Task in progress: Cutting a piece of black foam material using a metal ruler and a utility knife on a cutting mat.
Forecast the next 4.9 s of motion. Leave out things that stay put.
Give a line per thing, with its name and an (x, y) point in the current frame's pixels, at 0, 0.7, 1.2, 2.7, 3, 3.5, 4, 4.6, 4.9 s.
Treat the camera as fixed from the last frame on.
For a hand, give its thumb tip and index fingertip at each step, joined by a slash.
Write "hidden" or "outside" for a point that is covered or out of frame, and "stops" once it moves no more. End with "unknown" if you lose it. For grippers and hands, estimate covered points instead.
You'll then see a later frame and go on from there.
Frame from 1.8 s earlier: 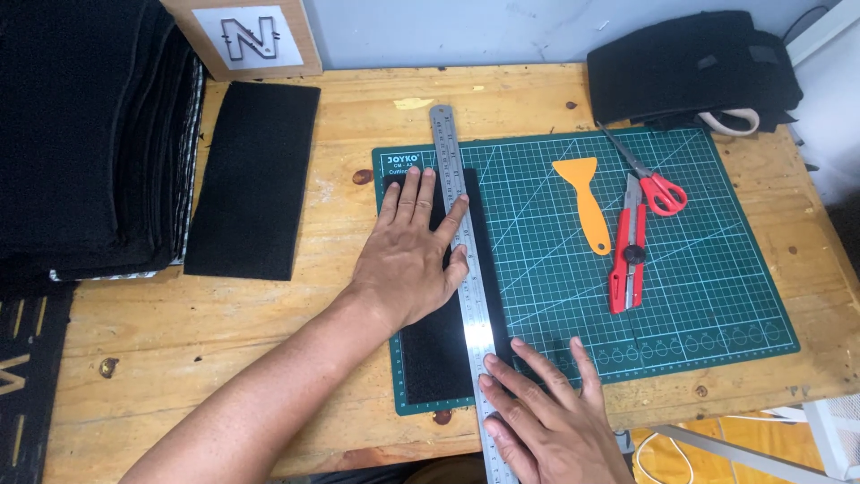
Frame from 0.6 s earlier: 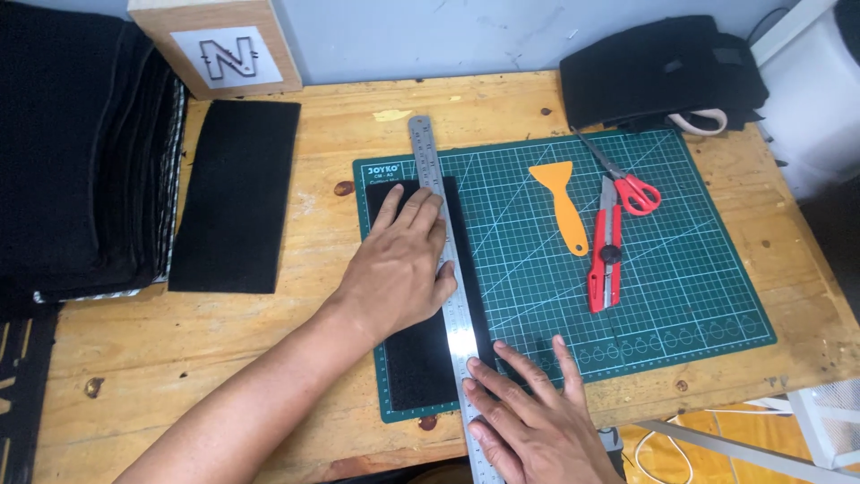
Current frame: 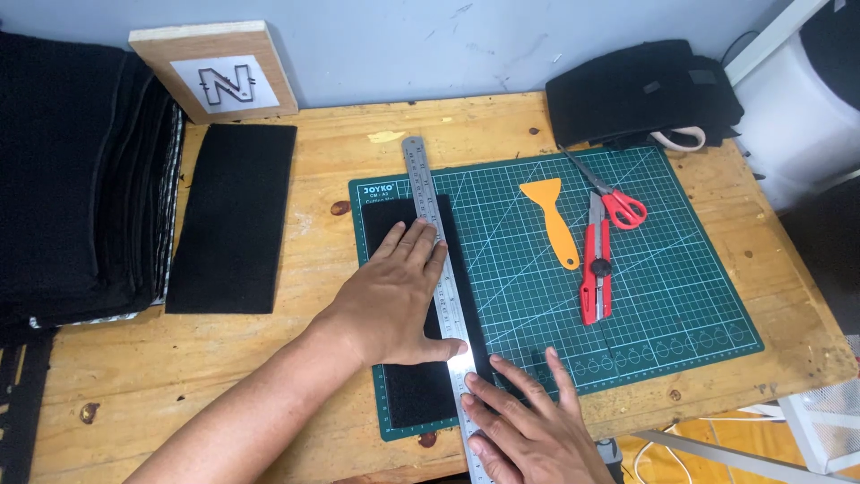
red utility knife: (597, 259) (597, 259) (597, 254) (471, 406) (472, 408) (473, 399) stops
left hand: (465, 351)/(446, 248) (466, 356)/(447, 244) (467, 356)/(447, 245) (469, 357)/(447, 241) (468, 344)/(446, 242) (455, 320)/(446, 242) (461, 336)/(444, 241) stops
right hand: (471, 442)/(458, 401) (483, 424)/(473, 396) (576, 286)/(605, 256) (469, 450)/(473, 378) (471, 453)/(473, 377) (473, 444)/(473, 374) (472, 442)/(471, 375) (474, 448)/(471, 374) (495, 439)/(475, 380)

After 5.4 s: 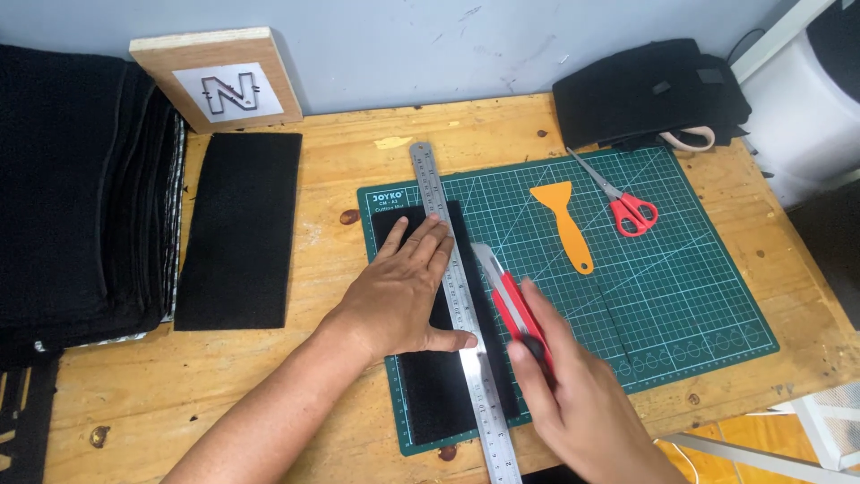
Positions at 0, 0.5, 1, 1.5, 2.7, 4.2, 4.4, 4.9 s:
red utility knife: (515, 309) (482, 258) (469, 251) (466, 250) (459, 245) (456, 255) (457, 257) (465, 277)
right hand: (515, 355)/(520, 288) (477, 289)/(484, 236) (467, 275)/(474, 228) (465, 273)/(473, 225) (457, 267)/(461, 226) (455, 276)/(460, 230) (457, 280)/(462, 235) (465, 306)/(468, 257)

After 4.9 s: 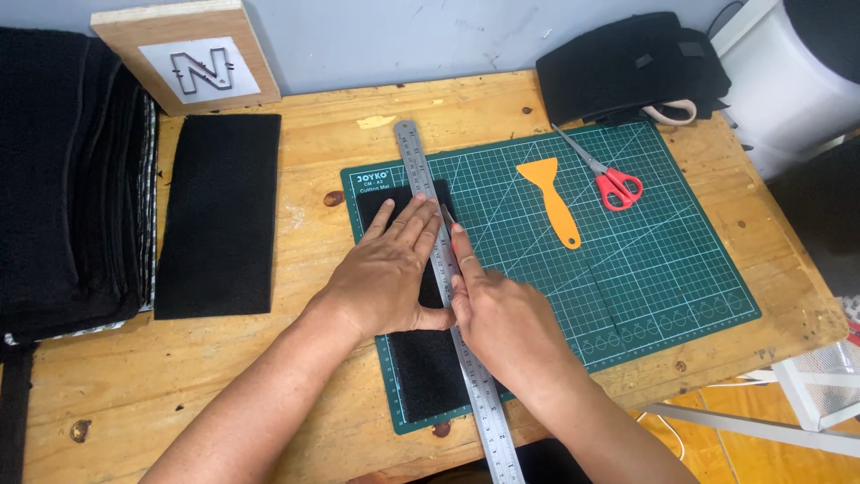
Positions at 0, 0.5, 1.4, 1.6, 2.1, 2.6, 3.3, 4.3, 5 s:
red utility knife: (454, 253) (486, 264) (450, 226) (450, 226) (450, 244) (453, 258) (465, 282) (478, 317) (516, 359)
right hand: (455, 281)/(457, 233) (478, 296)/(492, 229) (450, 240)/(450, 202) (449, 241)/(450, 203) (448, 271)/(450, 226) (454, 291)/(455, 239) (463, 328)/(466, 260) (476, 352)/(479, 283) (515, 405)/(534, 331)

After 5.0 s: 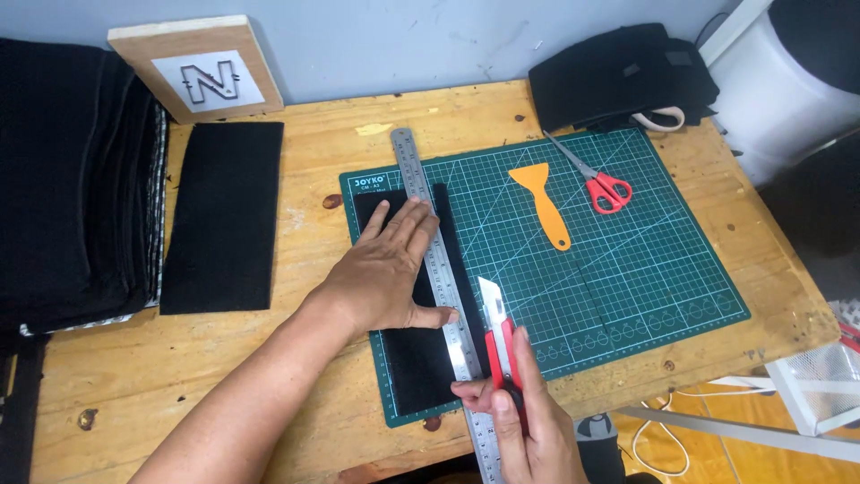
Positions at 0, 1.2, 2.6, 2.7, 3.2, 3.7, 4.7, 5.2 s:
red utility knife: (504, 352) (505, 353) (504, 347) (511, 340) (482, 314) (473, 303) (463, 291) (460, 290)
left hand: (455, 323)/(436, 220) (464, 339)/(439, 235) (470, 355)/(442, 242) stops
right hand: (501, 396)/(522, 326) (501, 397)/(520, 327) (512, 385)/(515, 323) (516, 380)/(514, 330) (481, 347)/(483, 274) (475, 330)/(474, 266) (463, 321)/(464, 255) (458, 331)/(463, 264)

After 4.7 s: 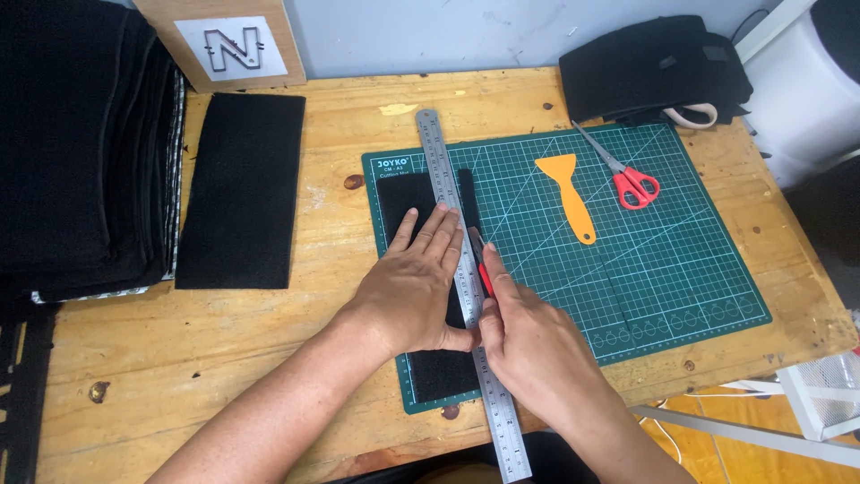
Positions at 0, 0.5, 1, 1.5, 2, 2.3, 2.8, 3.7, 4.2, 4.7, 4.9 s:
red utility knife: (486, 281) (482, 280) (486, 292) (492, 319) (510, 359) (571, 410) (567, 417) (563, 378) (498, 314) (495, 308) (491, 306)
left hand: (479, 347)/(463, 227) (483, 348)/(463, 225) (487, 344)/(463, 228) (486, 342)/(463, 228) (487, 342)/(462, 226) (484, 343)/(461, 227) (486, 345)/(464, 233) (483, 374)/(468, 240) stops
right hand: (486, 311)/(488, 244) (479, 321)/(486, 254) (485, 343)/(486, 271) (498, 380)/(495, 301) (514, 402)/(516, 320) (569, 445)/(610, 363) (560, 453)/(597, 371) (552, 414)/(576, 338) (498, 353)/(502, 281) (494, 345)/(498, 274) (490, 344)/(495, 274)

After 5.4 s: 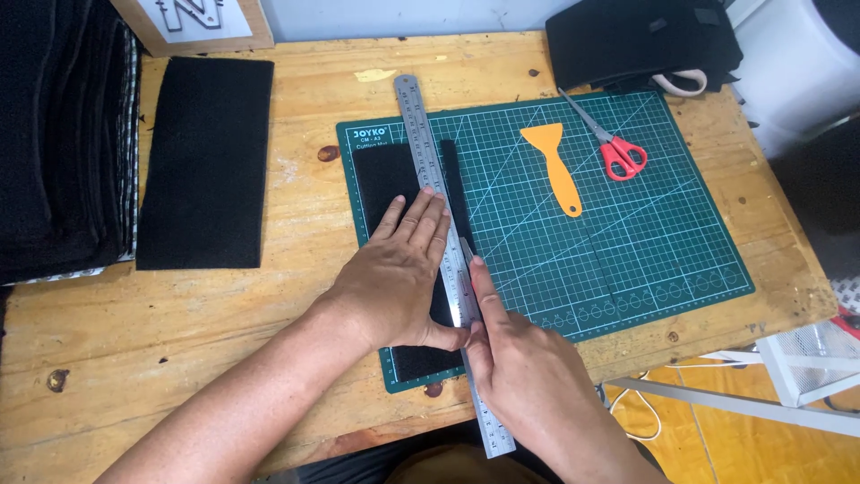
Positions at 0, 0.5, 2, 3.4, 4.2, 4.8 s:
red utility knife: (474, 286) (480, 309) (541, 374) (498, 361) (486, 348) (492, 365)
right hand: (472, 338)/(476, 262) (481, 368)/(481, 289) (515, 419)/(547, 339) (494, 402)/(507, 321) (485, 403)/(494, 321) (493, 441)/(503, 350)

